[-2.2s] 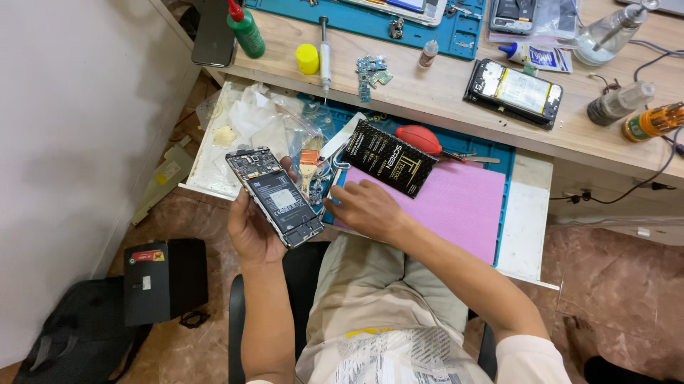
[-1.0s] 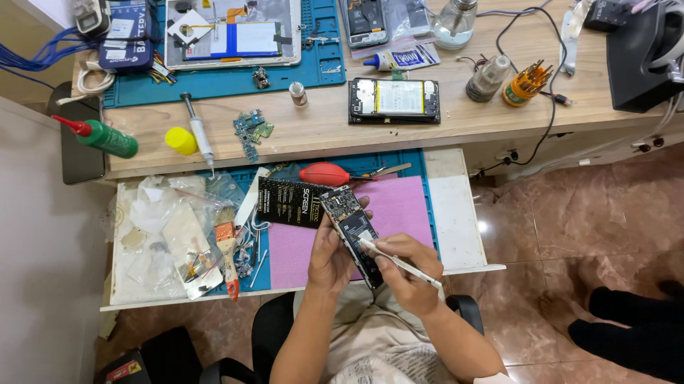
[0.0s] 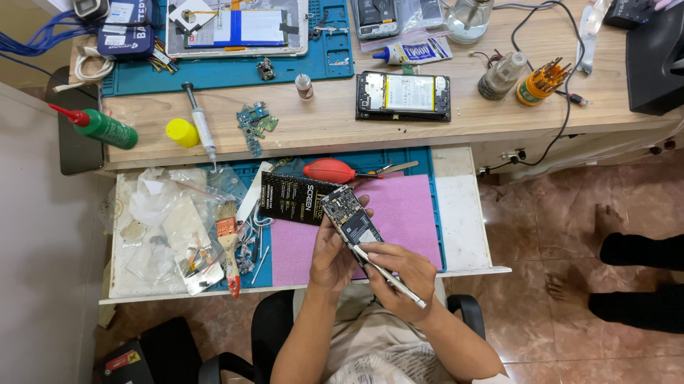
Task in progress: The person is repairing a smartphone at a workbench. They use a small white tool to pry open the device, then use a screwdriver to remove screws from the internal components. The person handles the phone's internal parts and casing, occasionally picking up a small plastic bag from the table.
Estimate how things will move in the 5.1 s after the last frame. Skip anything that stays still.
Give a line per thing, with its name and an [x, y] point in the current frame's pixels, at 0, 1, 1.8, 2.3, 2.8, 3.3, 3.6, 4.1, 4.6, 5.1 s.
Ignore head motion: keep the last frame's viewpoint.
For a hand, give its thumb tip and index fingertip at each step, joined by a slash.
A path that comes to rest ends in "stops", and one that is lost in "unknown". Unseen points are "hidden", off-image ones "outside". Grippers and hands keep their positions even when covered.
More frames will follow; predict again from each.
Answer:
opened smartphone with exposed circuit board: [356, 231] [353, 237] [361, 235] [362, 232] [356, 224] [359, 223] [358, 224] [356, 226] [364, 244] [367, 242]
slim silver-white pry tool: [387, 274] [397, 276] [393, 260] [393, 247] [392, 234] [390, 229] [390, 225] [387, 222] [398, 226] [415, 237]
left hand: [341, 236]/[347, 200] [337, 241]/[341, 204] [351, 236]/[341, 201] [353, 238]/[340, 203] [358, 241]/[335, 203] [360, 242]/[337, 204] [361, 240]/[336, 202] [362, 242]/[333, 202] [350, 241]/[341, 207] [348, 231]/[347, 207]
right hand: [369, 264]/[370, 258] [383, 269]/[372, 254] [360, 259]/[371, 248] [364, 251]/[372, 236] [365, 244]/[370, 224] [367, 242]/[369, 218] [370, 241]/[368, 214] [367, 241]/[367, 212] [379, 234]/[376, 213] [390, 237]/[385, 229]

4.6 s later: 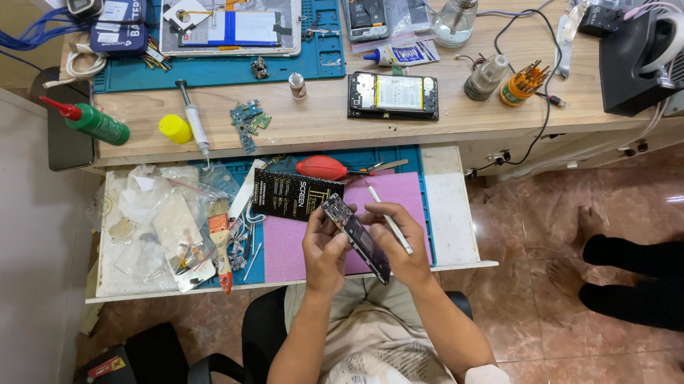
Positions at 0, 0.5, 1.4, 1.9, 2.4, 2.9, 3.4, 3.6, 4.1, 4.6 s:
slim silver-white pry tool: [390, 220] [407, 230] [402, 233] [403, 233] [406, 239] [409, 246] [407, 262] stops
right hand: [372, 227]/[369, 207] [382, 231]/[377, 223] [377, 232]/[378, 227] [377, 232]/[378, 227] [380, 238]/[379, 234] [384, 243]/[384, 240] [374, 255]/[376, 251] stops

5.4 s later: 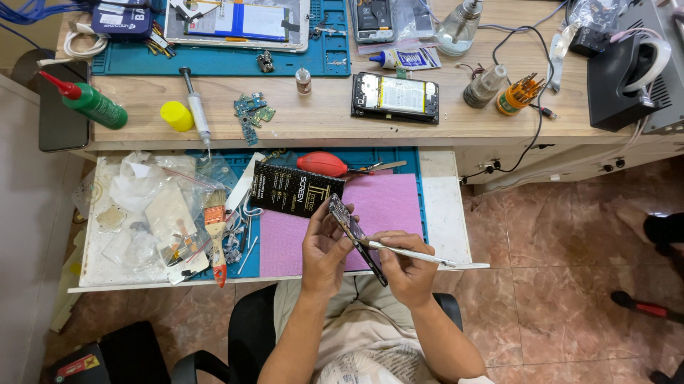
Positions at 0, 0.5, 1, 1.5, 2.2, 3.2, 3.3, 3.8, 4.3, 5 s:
slim silver-white pry tool: [410, 254] [410, 252] [410, 251] [409, 250] [405, 258] [395, 276] [393, 276] [397, 275] [398, 272] [399, 256]
right hand: [381, 247]/[382, 245] [384, 247]/[383, 243] [382, 246]/[383, 244] [382, 245]/[382, 244] [370, 251]/[376, 249] [364, 257]/[368, 256] [363, 259]/[367, 258] [365, 257]/[371, 254] [367, 255]/[371, 250] [378, 245]/[377, 239]

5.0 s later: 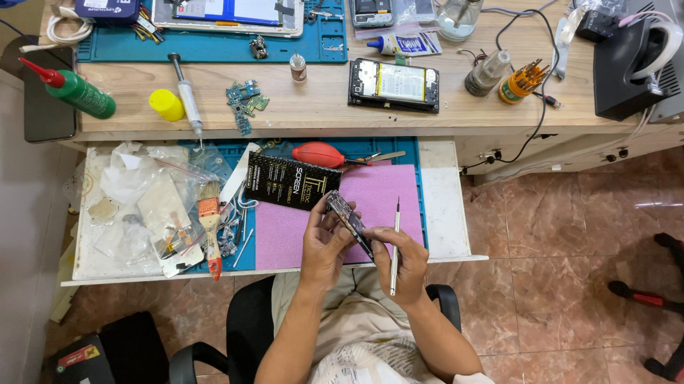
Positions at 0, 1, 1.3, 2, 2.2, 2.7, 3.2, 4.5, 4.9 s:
opened smartphone with exposed circuit board: [355, 228] [340, 236] [347, 231] [357, 221] stops
slim silver-white pry tool: [395, 251] [394, 212] [393, 219] [394, 215] [395, 216] [379, 221] [371, 222] [374, 223] [378, 225]
left hand: [350, 230]/[332, 196] [349, 238]/[363, 214] [350, 238]/[362, 223] stops
right hand: [375, 240]/[373, 233] [364, 237]/[367, 205] [366, 227]/[372, 223] [368, 221]/[373, 217] [368, 222]/[374, 218] [367, 233]/[371, 238] stops

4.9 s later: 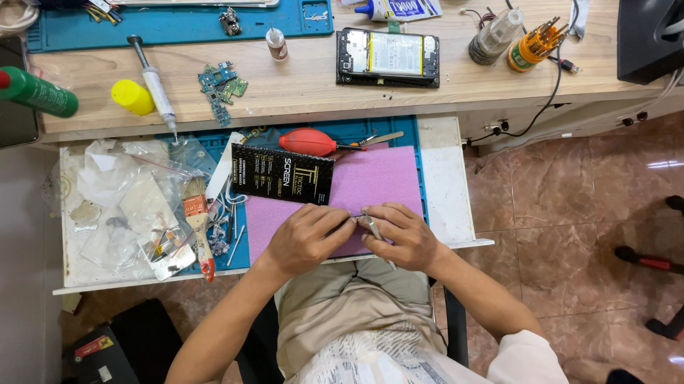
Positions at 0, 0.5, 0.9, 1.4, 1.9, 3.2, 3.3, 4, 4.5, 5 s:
opened smartphone with exposed circuit board: [352, 219] [354, 218] [356, 219] [361, 219] [370, 222] [371, 217] [372, 218] [371, 219] [371, 220] [366, 213]
slim silver-white pry tool: [374, 229] [440, 184] [370, 171] [369, 159] stops
small piece of clear tape: hidden hidden hidden hidden hidden hidden hidden [680, 47] [679, 58] [506, 163]
right hand: [360, 239]/[363, 240] [423, 172]/[418, 164] [390, 176]/[387, 171] [450, 149]/[456, 149] outside outside outside [680, 53]/outside [676, 76]/outside [506, 170]/[523, 145]

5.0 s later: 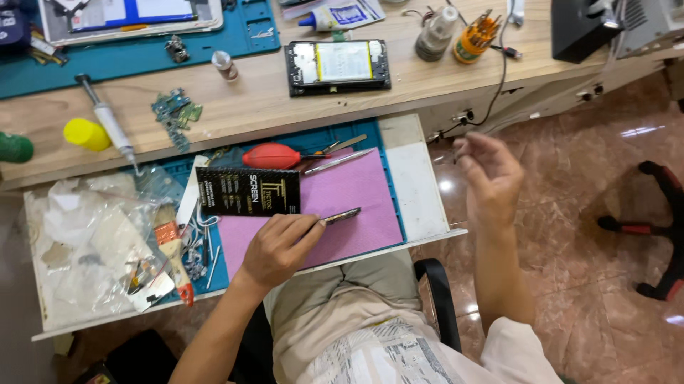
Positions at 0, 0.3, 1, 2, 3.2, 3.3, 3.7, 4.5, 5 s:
opened smartphone with exposed circuit board: [332, 219] [324, 224] [322, 225] [322, 225] [319, 227] [324, 227] [324, 226] [324, 221] [325, 221]
small piece of clear tape: [458, 153] [378, 220] [348, 228] [326, 235] [334, 232] [332, 230] [331, 230] [324, 227] [324, 228]
right hand: [459, 159]/[470, 134] [381, 226]/[385, 202] [352, 233]/[356, 213] [325, 241]/[342, 213] [343, 233]/[340, 234] [339, 233]/[334, 230] [334, 230]/[332, 233] stops

